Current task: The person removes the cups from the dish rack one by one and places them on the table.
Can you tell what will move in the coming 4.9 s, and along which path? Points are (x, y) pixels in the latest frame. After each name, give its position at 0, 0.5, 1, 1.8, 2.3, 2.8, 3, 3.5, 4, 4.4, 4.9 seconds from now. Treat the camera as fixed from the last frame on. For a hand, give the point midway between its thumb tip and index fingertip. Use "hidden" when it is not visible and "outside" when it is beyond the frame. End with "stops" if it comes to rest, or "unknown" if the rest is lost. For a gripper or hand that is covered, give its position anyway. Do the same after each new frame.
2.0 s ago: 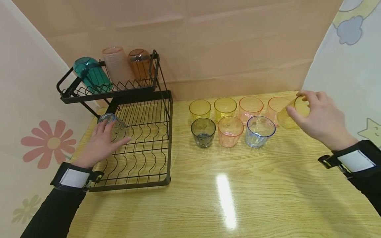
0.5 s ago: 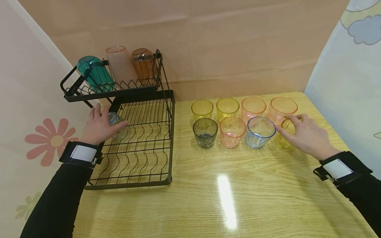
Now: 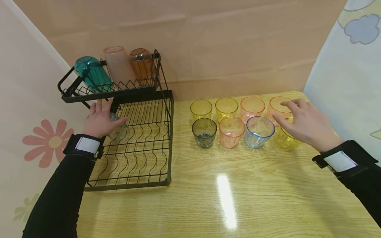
clear blue-rimmed glass: (117, 128) (117, 128) (117, 128) (120, 128) (120, 127) (120, 127) (119, 126) (119, 124) (133, 127) (145, 127) (165, 135)
left hand: (120, 108) (120, 108) (121, 112) (122, 121) (122, 121) (120, 118) (120, 116) (122, 115) (134, 117) (144, 116) (162, 126)
right hand: (283, 111) (262, 111) (244, 116) (209, 122) (188, 128) (176, 132) (173, 133) (167, 136) (161, 139) (167, 127) (181, 121)

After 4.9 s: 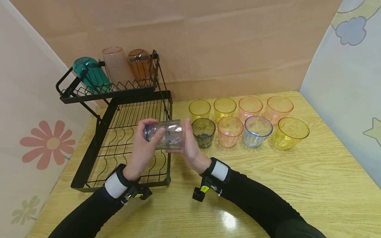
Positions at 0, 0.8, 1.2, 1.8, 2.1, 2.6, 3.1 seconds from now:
clear blue-rimmed glass: (164, 135) (176, 142) (184, 156) (199, 162) (201, 162) (203, 160) (205, 161)
left hand: (162, 126) (173, 138) (163, 139) (158, 143) (147, 135) (137, 119) (130, 102)
right hand: (180, 121) (186, 129) (185, 144) (190, 163) (193, 164) (194, 164) (204, 158)

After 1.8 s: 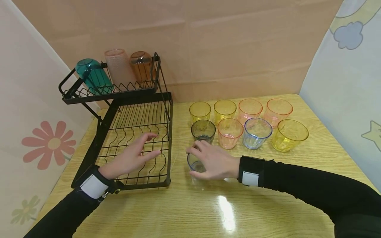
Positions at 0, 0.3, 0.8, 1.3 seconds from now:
left hand: (159, 144) (148, 136) (138, 120) (132, 103)
right hand: (190, 163) (194, 165) (194, 165) (204, 159)

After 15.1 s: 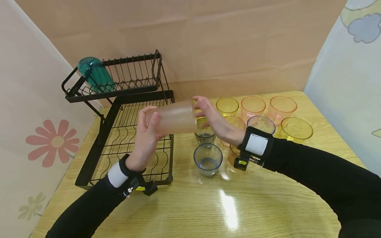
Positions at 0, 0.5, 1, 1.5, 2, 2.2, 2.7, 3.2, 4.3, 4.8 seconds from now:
frosted pink tall tumbler: (173, 118) (188, 128) (192, 127) (215, 125) (249, 115) (264, 114) (280, 140) (274, 153) (271, 156) (274, 153)
left hand: (159, 108) (175, 121) (183, 122) (184, 142) (162, 148) (150, 143) (112, 124) (81, 113) (69, 78) (69, 58)
right hand: (197, 97) (201, 104) (206, 107) (222, 103) (254, 96) (267, 99) (279, 130) (266, 149) (262, 148) (265, 131)

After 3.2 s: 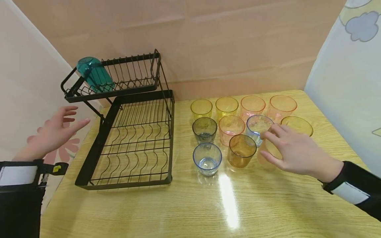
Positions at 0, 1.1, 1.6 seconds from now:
left hand: (80, 113) (68, 78) (68, 58)
right hand: (266, 148) (262, 147) (265, 130)

